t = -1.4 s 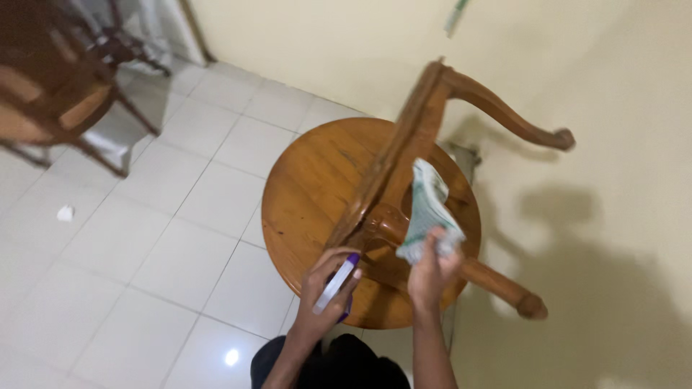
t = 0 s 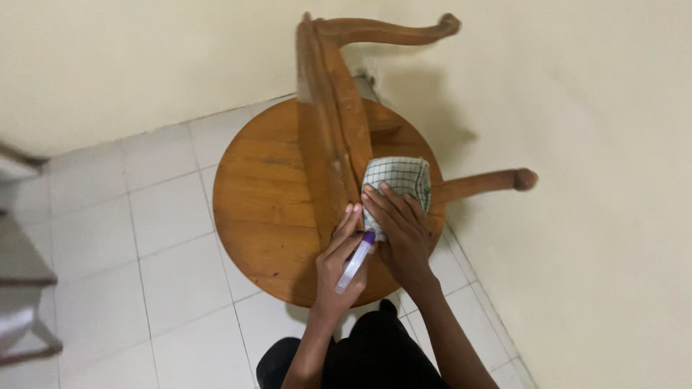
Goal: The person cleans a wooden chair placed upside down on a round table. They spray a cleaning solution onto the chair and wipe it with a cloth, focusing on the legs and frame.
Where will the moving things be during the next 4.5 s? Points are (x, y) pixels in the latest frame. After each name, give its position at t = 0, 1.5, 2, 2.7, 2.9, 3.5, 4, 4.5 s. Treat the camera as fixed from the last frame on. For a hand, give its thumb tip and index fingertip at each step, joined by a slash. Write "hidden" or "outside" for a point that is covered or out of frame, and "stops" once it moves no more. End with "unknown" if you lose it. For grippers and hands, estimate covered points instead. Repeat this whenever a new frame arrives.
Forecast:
purple and white spray bottle: (355, 265) (352, 264) (357, 267) (436, 247) (441, 242) stops
green and white checked cloth: (397, 191) (482, 175) (443, 181) (502, 169) (472, 175) (470, 176) (489, 174) (491, 173)
left hand: (367, 246)/(370, 237) (366, 243)/(364, 232) (373, 248)/(371, 237) (449, 228)/(446, 223) (448, 222)/(446, 211) stops
right hand: (378, 225)/(368, 200) (472, 188)/(478, 170) (437, 196)/(435, 181) (485, 188)/(480, 170) (461, 191)/(454, 173) (453, 195)/(448, 177) (473, 188)/(466, 171) (471, 190)/(469, 174)

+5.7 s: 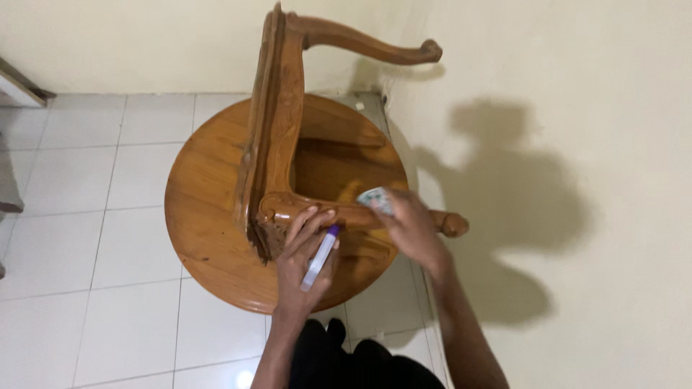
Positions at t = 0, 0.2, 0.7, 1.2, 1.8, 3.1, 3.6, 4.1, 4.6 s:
purple and white spray bottle: (320, 259) (304, 265) (258, 273) (250, 274) (241, 277) (241, 274) (255, 272) (317, 292) (413, 280)
green and white checked cloth: (377, 201) (375, 198) (328, 198) (294, 201) (317, 236) (370, 237) (418, 191) (449, 202) (443, 226)
left hand: (334, 244)/(339, 230) (323, 247)/(326, 231) (279, 252)/(280, 242) (273, 257)/(273, 252) (266, 261)/(268, 254) (266, 261)/(267, 255) (281, 253)/(279, 245) (330, 266)/(327, 252) (433, 267)/(428, 265)
right hand: (370, 202)/(370, 198) (370, 200)/(374, 211) (325, 200)/(334, 185) (301, 245)/(265, 207) (295, 257)/(286, 236) (337, 237)/(344, 229) (401, 210)/(401, 184) (449, 199)/(446, 197) (445, 212)/(434, 221)

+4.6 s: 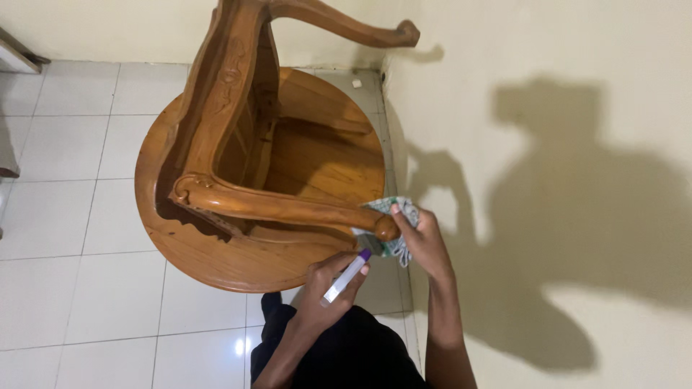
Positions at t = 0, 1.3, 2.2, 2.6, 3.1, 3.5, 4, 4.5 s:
purple and white spray bottle: (345, 279) (364, 282) (263, 282) (252, 286) (250, 299) (251, 296) (329, 280) (367, 294)
green and white checked cloth: (391, 223) (413, 224) (338, 220) (291, 214) (255, 199) (308, 218) (408, 239) (423, 255)
left hand: (366, 267)/(365, 263) (381, 269)/(380, 261) (273, 255)/(270, 242) (263, 260)/(258, 248) (262, 279)/(258, 263) (267, 272)/(264, 258) (351, 272)/(352, 258) (387, 288)/(395, 279)
right hand: (394, 208)/(384, 216) (416, 231)/(411, 227) (346, 252)/(305, 227) (285, 250)/(254, 230) (256, 232)/(214, 197) (313, 245)/(278, 223) (408, 235)/(402, 239) (454, 258)/(433, 245)

